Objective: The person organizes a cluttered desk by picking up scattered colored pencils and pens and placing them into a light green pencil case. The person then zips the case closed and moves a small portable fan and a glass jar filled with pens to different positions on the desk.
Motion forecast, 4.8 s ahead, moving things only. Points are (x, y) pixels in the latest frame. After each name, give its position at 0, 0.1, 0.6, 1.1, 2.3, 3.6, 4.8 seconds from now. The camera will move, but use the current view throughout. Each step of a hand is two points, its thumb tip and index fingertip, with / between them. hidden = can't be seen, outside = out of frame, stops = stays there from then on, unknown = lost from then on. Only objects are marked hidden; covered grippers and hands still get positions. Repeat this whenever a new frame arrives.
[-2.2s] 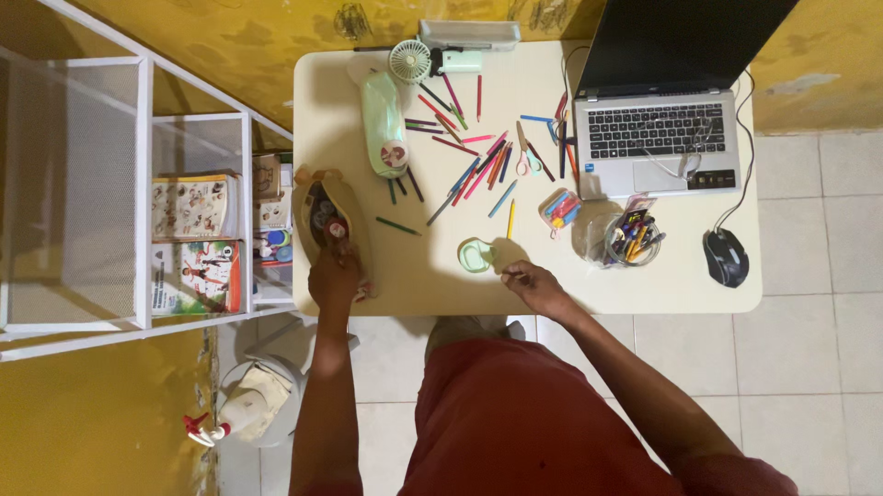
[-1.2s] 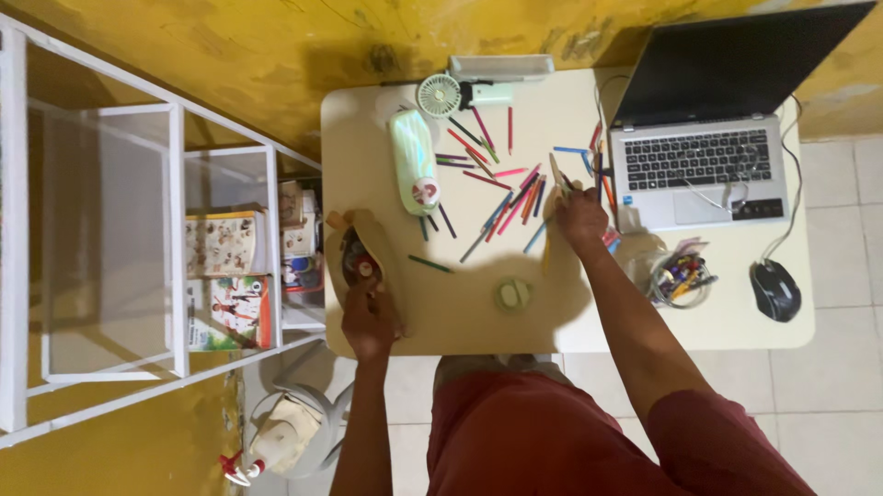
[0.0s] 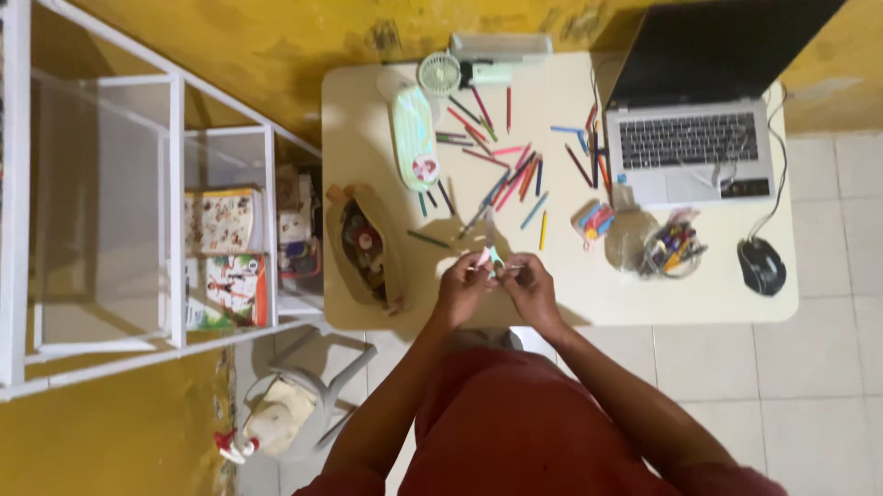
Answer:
pink and mint scissors: (493, 258) (477, 268) (400, 329) (353, 270) (361, 251) stops
clear pouch with blue zipper: (499, 45) (499, 45) (499, 45) (499, 45) (499, 45) (488, 111) (431, 249)
left hand: (488, 264)/(491, 257) (478, 282)/(481, 275) (397, 330)/(398, 323) (349, 273)/(351, 272) (441, 266)/(441, 257) (449, 255)/(445, 249) (416, 253)/(420, 239)
right hand: (501, 273)/(504, 262) (496, 289)/(494, 282) (460, 337)/(454, 336) (441, 324)/(438, 323) (503, 245)/(508, 233) (506, 141)/(507, 130) (451, 268)/(447, 231)

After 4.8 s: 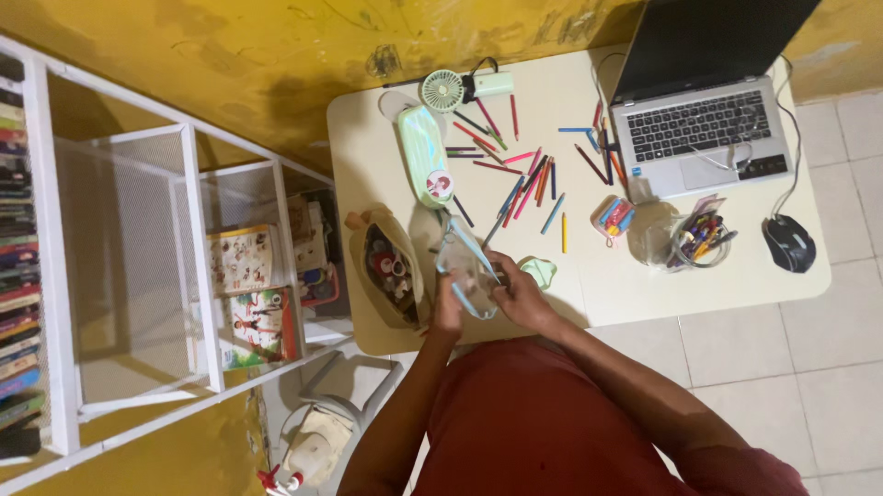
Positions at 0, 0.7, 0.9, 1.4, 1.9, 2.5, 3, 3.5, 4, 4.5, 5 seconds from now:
clear pouch with blue zipper: (466, 267) (475, 259) (482, 254) (495, 263) (497, 269) (495, 266) (501, 256) (473, 240) (467, 235) (474, 233) (464, 246)
light blue pencil: (552, 214) (552, 214) (552, 214) (552, 214) (552, 214) (552, 214) (552, 214) (554, 217) (556, 220) (505, 220) hidden
left hand: (454, 274)/(455, 259) (478, 258)/(474, 242) (473, 254)/(471, 242) (500, 261)/(465, 234) (491, 272)/(472, 241) (490, 263)/(482, 237) (494, 245)/(481, 220) (474, 228)/(450, 215) (462, 226)/(441, 213) (472, 226)/(451, 207) (459, 235)/(438, 222)
right hand: (495, 289)/(488, 253) (508, 279)/(492, 249) (515, 265)/(498, 240) (506, 224)/(501, 212) (511, 235)/(510, 218) (519, 206)/(515, 196) (518, 234)/(516, 213) (547, 215)/(556, 217) (553, 212)/(562, 214) (509, 219)/(512, 218) (547, 184)/(556, 190)

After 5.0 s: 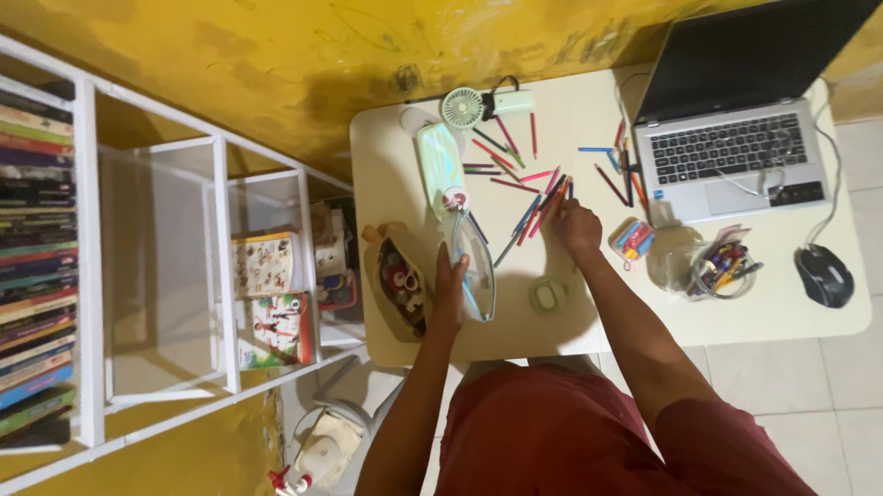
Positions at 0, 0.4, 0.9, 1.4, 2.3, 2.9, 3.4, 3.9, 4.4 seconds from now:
clear pouch with blue zipper: (472, 266) (470, 261) (481, 252) (431, 228) (471, 246) (438, 223) (438, 242) (468, 245) (495, 260)
red-brown pencil: (559, 198) (557, 202) (492, 261) (425, 245) (460, 267) hidden hidden hidden hidden
gray-blue pencil: (508, 247) (508, 247) (508, 247) (508, 247) (463, 270) hidden hidden hidden hidden
dark green pencil: (459, 278) (459, 278) (459, 278) (459, 278) (459, 278) (459, 278) (470, 277) (539, 273) (502, 275)
left hand: (465, 257)/(445, 242) (461, 255)/(444, 239) (472, 243)/(471, 223) (416, 222)/(405, 205) (457, 238)/(449, 217) (420, 216)/(422, 197) (422, 234)/(415, 214) (453, 236)/(447, 212) (479, 248)/(474, 228)
right hand: (558, 207)/(567, 214) (558, 219)/(575, 212) (499, 280)/(509, 265) (516, 258)/(530, 260) (506, 258)/(509, 256) (500, 260)/(500, 258) (485, 277)/(483, 270) (545, 266)/(539, 251) (494, 245)/(500, 228)

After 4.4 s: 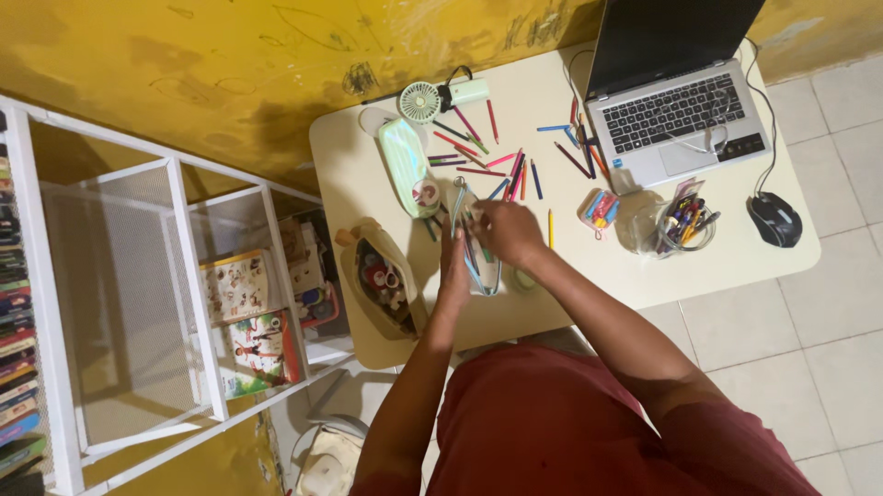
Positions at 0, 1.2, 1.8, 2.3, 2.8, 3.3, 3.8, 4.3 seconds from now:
clear pouch with blue zipper: (475, 241) (470, 239) (401, 255) (409, 257) (423, 254) (426, 264) (439, 250) (446, 242)
light green pencil case: (407, 167) (407, 167) (407, 167) (407, 167) (418, 181) (401, 176) stops
yellow pencil: (550, 229) (490, 230) (401, 244) (402, 245) (416, 243) (419, 251) (431, 244) (443, 237)
dark purple pencil: (448, 211) (448, 211) (448, 211) (448, 211) (464, 190) (463, 191) (469, 220) (440, 247)
left hand: (457, 230)/(450, 214) (454, 231)/(447, 213) (376, 253)/(378, 237) (382, 256)/(385, 238) (397, 252)/(402, 234) (404, 255)/(404, 237) (419, 244)/(410, 226) (424, 237)/(420, 219)
right hand: (471, 225)/(475, 207) (489, 234)/(494, 214) (454, 245)/(448, 229) (460, 234)/(448, 218) (465, 232)/(463, 220) (475, 211)/(480, 200) (481, 212)/(480, 197) (494, 206)/(497, 198)

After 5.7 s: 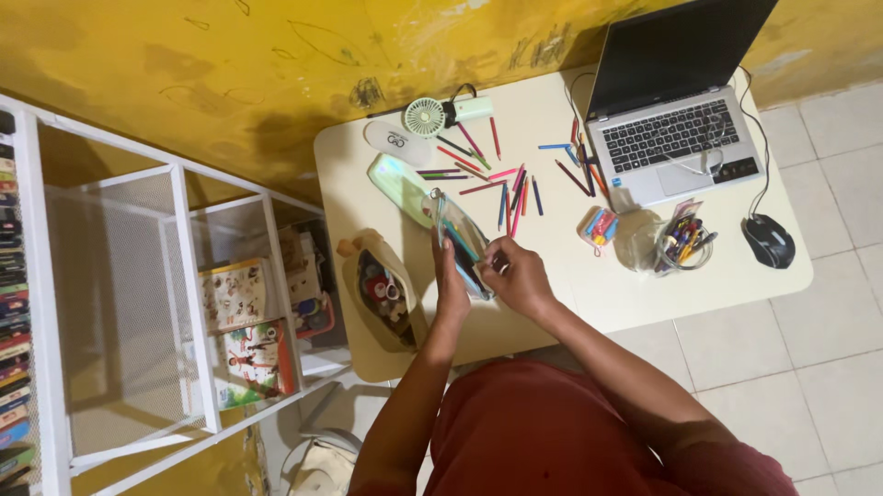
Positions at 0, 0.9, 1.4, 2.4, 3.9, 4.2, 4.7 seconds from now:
clear pouch with blue zipper: (462, 247) (446, 276) (463, 253) (454, 278) (463, 273) (462, 272) (478, 249)
yellow pencil: (445, 255) (442, 267) (446, 268) (453, 271) (463, 268) stops
teal pencil: (464, 244) (433, 271) hidden hidden hidden hidden hidden
black pencil: (456, 226) (469, 221) (465, 249) (457, 281) hidden hidden hidden
bright pink pencil: (517, 216) (517, 216) (517, 216) (523, 194) (462, 270) (459, 270) (480, 250)
coral red pencil: (508, 220) (508, 220) (508, 220) (508, 220) (516, 203) (508, 201) (490, 235)
left hand: (443, 241)/(437, 221) (424, 273)/(414, 255) (441, 249)/(442, 230) (437, 277)/(429, 261) (447, 270)/(435, 255) (444, 268)/(431, 254) (459, 241)/(460, 220)
right hand: (483, 266)/(489, 255) (484, 229)/(482, 225) (479, 260)/(481, 244) (515, 214)/(526, 211) (512, 201)/(518, 205) (513, 209)/(517, 204) (501, 261)/(503, 245)

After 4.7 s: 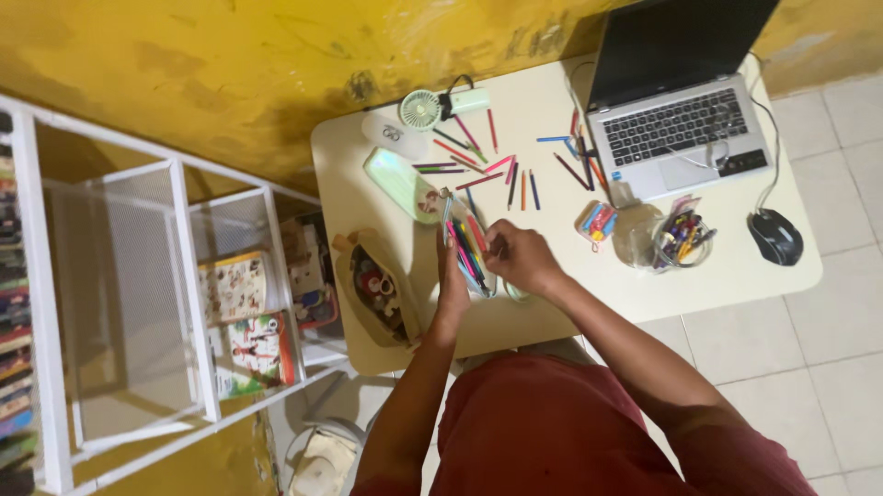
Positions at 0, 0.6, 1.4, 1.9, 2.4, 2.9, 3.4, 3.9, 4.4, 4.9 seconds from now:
clear pouch with blue zipper: (468, 248) (456, 262) (449, 274) (455, 249) (460, 247) (454, 268) (444, 271) (447, 247) (457, 255) (449, 260)
yellow pencil: (454, 262) (458, 258) (448, 266) (455, 245) (454, 255) (453, 263) (444, 264) (447, 243) hidden hidden
bright pink pencil: (464, 251) (451, 264) (443, 274) (449, 251) (448, 260) (447, 268) (438, 271) (439, 247) (443, 255) (446, 262)
coral red pencil: (477, 234) (458, 255) (449, 263) (458, 242) hidden hidden hidden hidden hidden hidden
blue pencil: (470, 201) (470, 201) (469, 220) (504, 225) (426, 242) (422, 254) hidden hidden hidden hidden
dark red pencil: (479, 180) (479, 180) (479, 180) (479, 180) (479, 180) (479, 180) (462, 182) (507, 235) (446, 247) (450, 254)
left hand: (448, 240)/(450, 218) (434, 259)/(438, 242) (424, 271)/(428, 256) (432, 242)/(430, 223) (440, 240)/(436, 221) (434, 264)/(431, 246) (422, 261)/(417, 245) (424, 243)/(421, 224) (440, 246)/(444, 224) (429, 254)/(430, 238)
right hand: (488, 261)/(491, 245) (524, 217)/(524, 217) (483, 221)/(483, 223) (521, 226)/(521, 227) (457, 253)/(463, 247) (493, 202)/(490, 194) (478, 188)/(479, 178) (505, 247)/(497, 236) (454, 258)/(459, 252) (532, 219)/(533, 219)

